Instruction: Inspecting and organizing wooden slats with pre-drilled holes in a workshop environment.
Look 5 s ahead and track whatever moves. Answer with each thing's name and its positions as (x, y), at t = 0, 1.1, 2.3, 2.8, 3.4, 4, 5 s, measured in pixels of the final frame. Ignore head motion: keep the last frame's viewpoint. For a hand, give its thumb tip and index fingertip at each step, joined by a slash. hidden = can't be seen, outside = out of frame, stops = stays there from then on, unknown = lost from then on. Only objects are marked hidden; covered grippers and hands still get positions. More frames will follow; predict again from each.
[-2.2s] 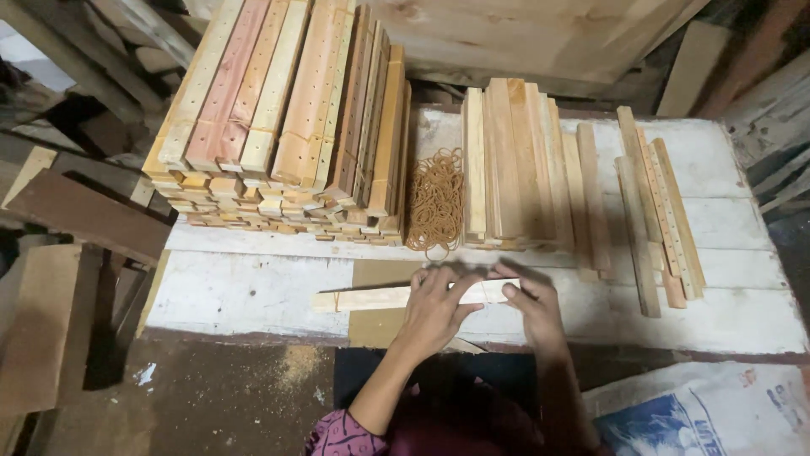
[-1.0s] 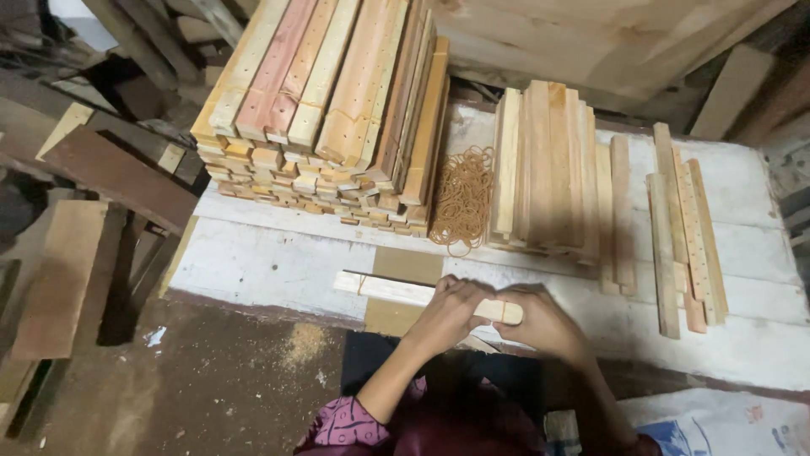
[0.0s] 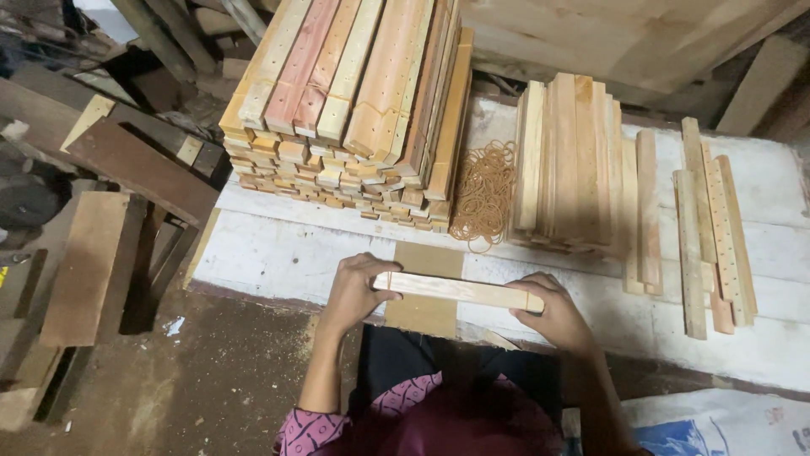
pale wooden slat bundle: (458, 290) (452, 301) (376, 81) (403, 61) (402, 50) (386, 77) (386, 77)
left hand: (396, 298)/(399, 272) (431, 304)/(416, 290) (389, 136)/(372, 104) (405, 79)/(389, 85) (411, 79)/(380, 74) (537, 160)/(539, 147) (670, 303)/(655, 270)
right hand: (511, 313)/(507, 286) (507, 327)/(506, 305) (364, 160)/(399, 107) (378, 88)/(411, 70) (380, 114)/(407, 68) (493, 212)/(509, 168) (654, 278)/(673, 260)

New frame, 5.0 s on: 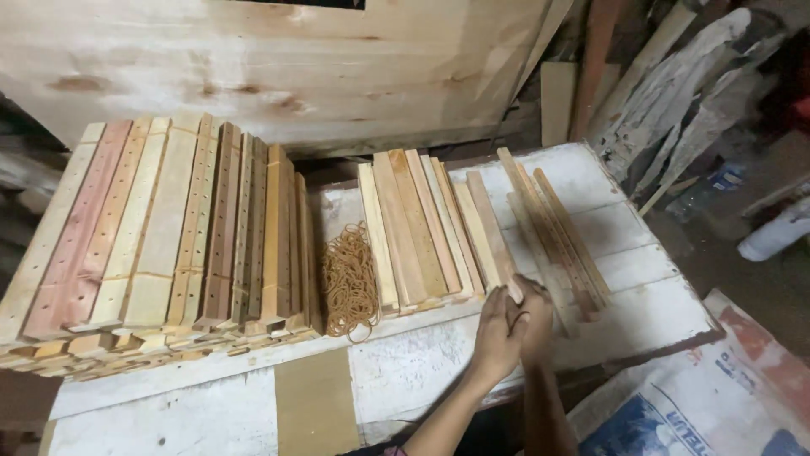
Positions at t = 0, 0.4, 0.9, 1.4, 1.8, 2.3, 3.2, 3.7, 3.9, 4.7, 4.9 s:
pinkish and cream wooden slat bundle: (491, 234) (494, 241) (490, 243) (491, 243) (497, 256) (411, 370) (367, 393) (348, 400) (342, 402) stops
left hand: (523, 319)/(504, 291) (511, 300)/(495, 293) (510, 302)/(499, 296) (523, 291)/(505, 291) (521, 325)/(512, 319) (328, 413)/(310, 392) (262, 427)/(244, 418) (238, 446)/(221, 438) (233, 449)/(217, 442) (231, 443)/(216, 436) (231, 441)/(184, 441)
right hand: (507, 298)/(516, 275) (506, 297)/(510, 280) (504, 291)/(514, 290) (518, 306)/(520, 297) (544, 328)/(530, 308) (512, 340)/(516, 315) (454, 392)/(454, 358) (432, 391)/(432, 356) (426, 394)/(426, 360) (421, 390)/(424, 354) (417, 376)/(423, 344)

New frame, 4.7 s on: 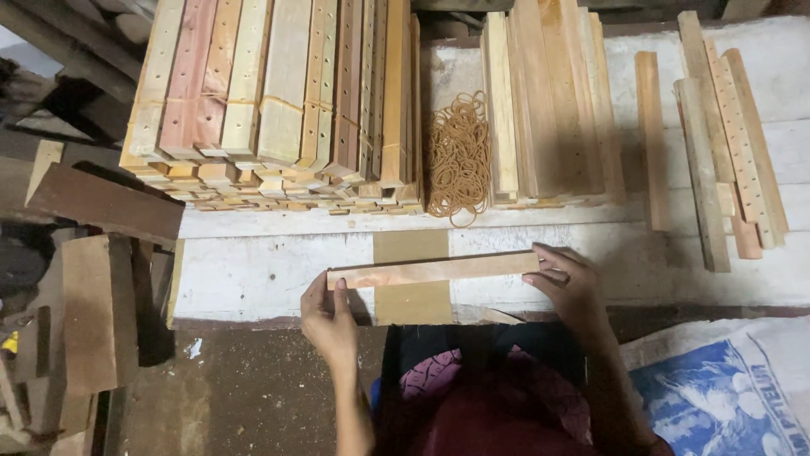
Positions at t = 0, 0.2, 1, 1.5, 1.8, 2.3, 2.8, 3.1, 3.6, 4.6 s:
tan rubber band: hidden hidden hidden (445, 170) (452, 196) (522, 264) (568, 277) (546, 264) (542, 261) (537, 265)
left hand: (340, 284)/(326, 276) (344, 282)/(305, 272) (431, 235)/(434, 232) (423, 240)/(426, 231) (433, 236)/(430, 227) (493, 272)/(489, 243) (503, 289)/(493, 248) (491, 286)/(479, 258) stops
right hand: (525, 278)/(535, 244) (530, 262)/(542, 233) (450, 181)/(448, 186) (449, 173)/(445, 160) (459, 186)/(453, 178) (575, 273)/(573, 272) (546, 291)/(559, 246) (533, 273)/(537, 242) (524, 270)/(526, 244) (529, 273)/(528, 251)

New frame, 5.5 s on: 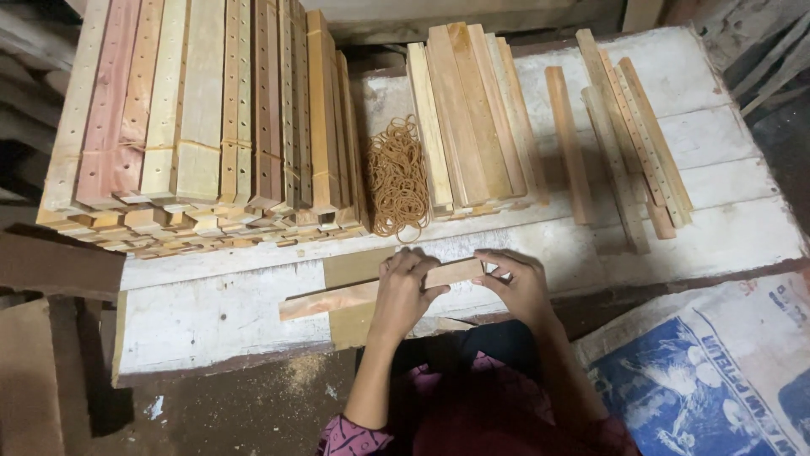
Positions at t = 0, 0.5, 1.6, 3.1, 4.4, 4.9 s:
pinkish and cream wooden slat bundle: (382, 289) (380, 290) (376, 270) (385, 297) stops
tan rubber band: (485, 267) (471, 271) (454, 302) (453, 285) stops
left hand: (447, 294)/(439, 268) (448, 289)/(436, 268) (432, 257)/(421, 232) (451, 303)/(437, 291) (446, 306)/(440, 279) (447, 305)/(436, 283)
right hand: (473, 277)/(470, 251) (470, 295)/(460, 250) (496, 333)/(479, 386) (455, 301)/(441, 274) (458, 298)/(452, 274) (458, 300)/(450, 276)

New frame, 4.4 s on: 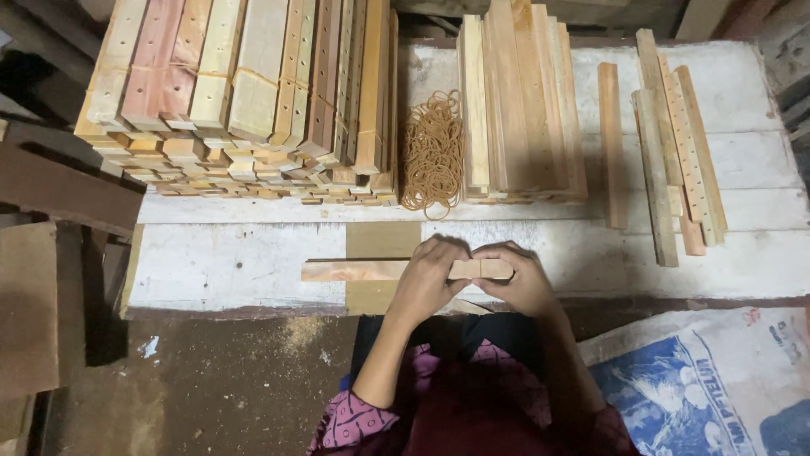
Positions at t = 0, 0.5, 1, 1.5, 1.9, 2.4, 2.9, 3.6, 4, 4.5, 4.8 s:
pinkish and cream wooden slat bundle: (408, 270) (408, 270) (408, 272) (442, 254) (414, 261) (400, 256) (401, 257) (392, 258) (388, 255) (396, 257) (396, 255)
tan rubber band: (480, 267) (480, 269) (428, 269) (376, 270) (333, 270) (329, 263) (331, 264) (333, 262) (327, 261) stops
tan rubber band: hidden hidden hidden hidden hidden hidden hidden (435, 212) (440, 208) (473, 252) (499, 250)
left hand: (465, 288)/(465, 260) (467, 287)/(461, 264) (430, 287)/(418, 293) (477, 305)/(445, 267) (413, 273)/(423, 256) (439, 271)/(435, 235) (459, 269)/(456, 242) (459, 269)/(453, 244) (461, 258)/(439, 232) (475, 265)/(463, 233) (459, 266)/(456, 239)
right hand: (477, 283)/(476, 258) (478, 284)/(474, 259) (441, 286)/(433, 259) (461, 312)/(458, 298) (542, 262)/(540, 245) (487, 262)/(498, 231) (490, 265)/(502, 232) (443, 207)/(432, 202) (446, 205)/(445, 207) (479, 255)/(490, 254) (482, 269)/(494, 234)

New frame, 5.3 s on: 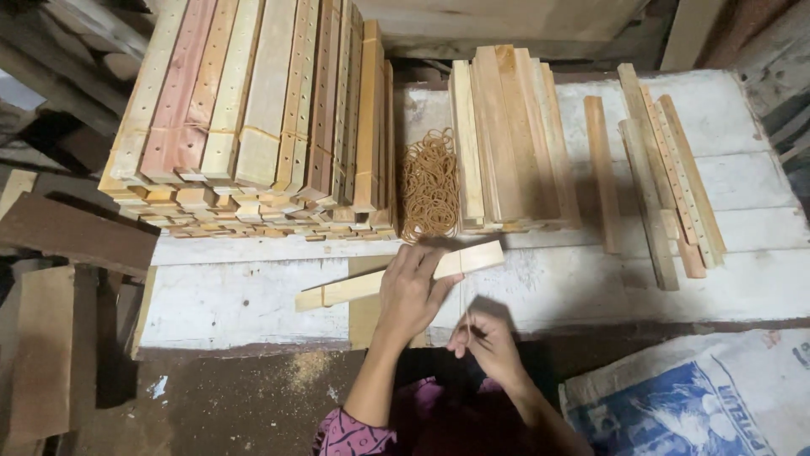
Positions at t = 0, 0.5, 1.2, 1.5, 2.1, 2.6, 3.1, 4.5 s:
pinkish and cream wooden slat bundle: (400, 277) (405, 285) (404, 293) (403, 293) (414, 292) (416, 294) (414, 292) (237, 185)
tan rubber band: (323, 296) (325, 300) (328, 301) (333, 298) (330, 296) (334, 297) (333, 296) (121, 38)
tan rubber band: (464, 298) (474, 274) (476, 285) (477, 288) (472, 290) (478, 290) (477, 289) hidden
left hand: (459, 272)/(444, 252) (464, 290)/(449, 267) (466, 299)/(457, 275) (463, 304)/(461, 277) (346, 319)/(335, 277) (352, 314)/(344, 288) (350, 311)/(340, 288) (229, 225)/(223, 181)
right hand: (459, 328)/(462, 341) (524, 274)/(503, 245) (479, 300)/(473, 273) (476, 303)/(464, 275) (473, 309)/(468, 266) (472, 306)/(465, 276) (469, 304)/(464, 278) (250, 236)/(252, 172)

